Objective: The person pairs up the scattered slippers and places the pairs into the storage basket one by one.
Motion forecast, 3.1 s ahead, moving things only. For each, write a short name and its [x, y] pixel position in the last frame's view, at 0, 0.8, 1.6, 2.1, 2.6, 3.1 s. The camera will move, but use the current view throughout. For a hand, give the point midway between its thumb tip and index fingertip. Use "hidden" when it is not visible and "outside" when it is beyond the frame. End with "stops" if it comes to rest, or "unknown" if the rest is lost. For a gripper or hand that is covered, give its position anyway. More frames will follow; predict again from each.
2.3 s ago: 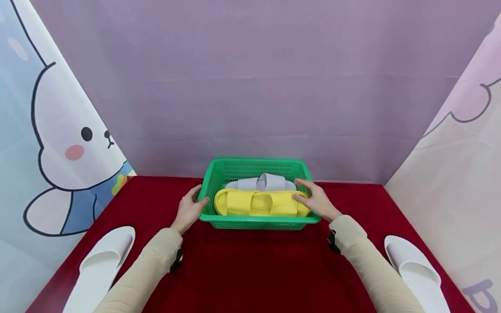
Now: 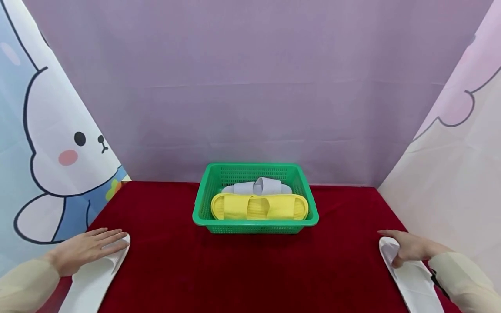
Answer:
white slipper: [95, 274] [97, 269] [101, 265] [100, 267] [108, 266] [136, 254]
white slipper: [412, 277] [401, 269] [397, 263] stops
left hand: [104, 257] [106, 260] [109, 260] [103, 262] [106, 259] [126, 243]
right hand: [385, 250] [397, 257] [401, 255] [402, 254] [401, 250] [396, 240]

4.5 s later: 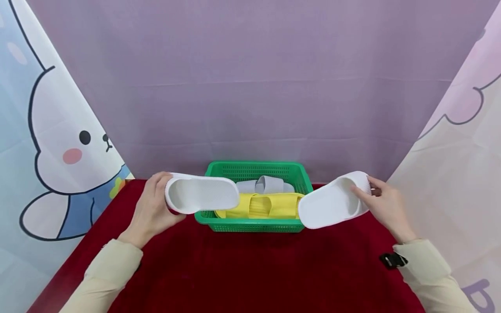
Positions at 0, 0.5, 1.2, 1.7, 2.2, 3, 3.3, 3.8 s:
white slipper: [198, 193] [218, 190] [226, 189] [230, 187] [236, 185] [240, 184] [242, 184] [246, 186]
white slipper: [335, 201] [318, 198] [307, 189] [296, 182] [289, 178] [281, 180] [280, 180] [277, 182]
left hand: [178, 196] [194, 193] [210, 190] [218, 188] [227, 186] [237, 183] [240, 184] [245, 187]
right hand: [359, 182] [341, 179] [331, 171] [318, 167] [308, 167] [293, 172] [290, 173] [283, 177]

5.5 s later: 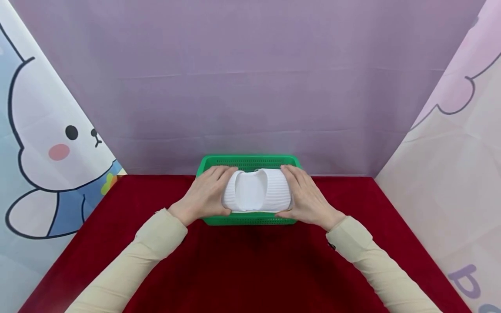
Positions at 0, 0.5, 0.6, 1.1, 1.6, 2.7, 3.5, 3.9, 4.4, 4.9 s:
white slipper: [232, 191] [233, 192] [232, 192] [236, 194] [238, 195] [240, 197] [246, 191] [249, 186] [253, 184] [259, 181]
white slipper: [268, 190] [267, 191] [266, 191] [265, 191] [265, 193] [263, 195] [272, 193] [277, 190] [281, 190] [287, 188]
left hand: [233, 189] [236, 191] [235, 191] [238, 191] [240, 193] [242, 196] [242, 197] [222, 201] [194, 192] [192, 194]
right hand: [277, 192] [275, 193] [275, 193] [272, 192] [270, 194] [269, 197] [278, 195] [284, 193] [287, 193] [292, 191]

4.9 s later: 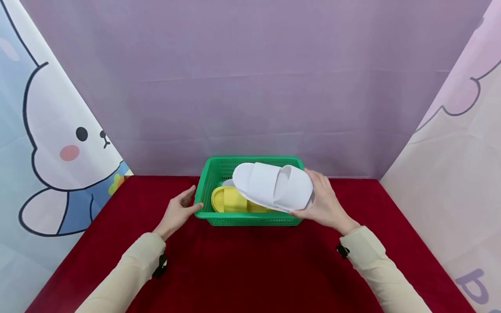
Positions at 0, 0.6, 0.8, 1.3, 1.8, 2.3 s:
white slipper: [262, 182] [271, 165] [268, 164] [261, 162] [256, 164] [254, 167]
white slipper: [290, 189] [299, 171] [295, 169] [284, 166] [278, 167] [275, 168]
right hand: [295, 191] [304, 174] [299, 170] [289, 167] [285, 168] [283, 167]

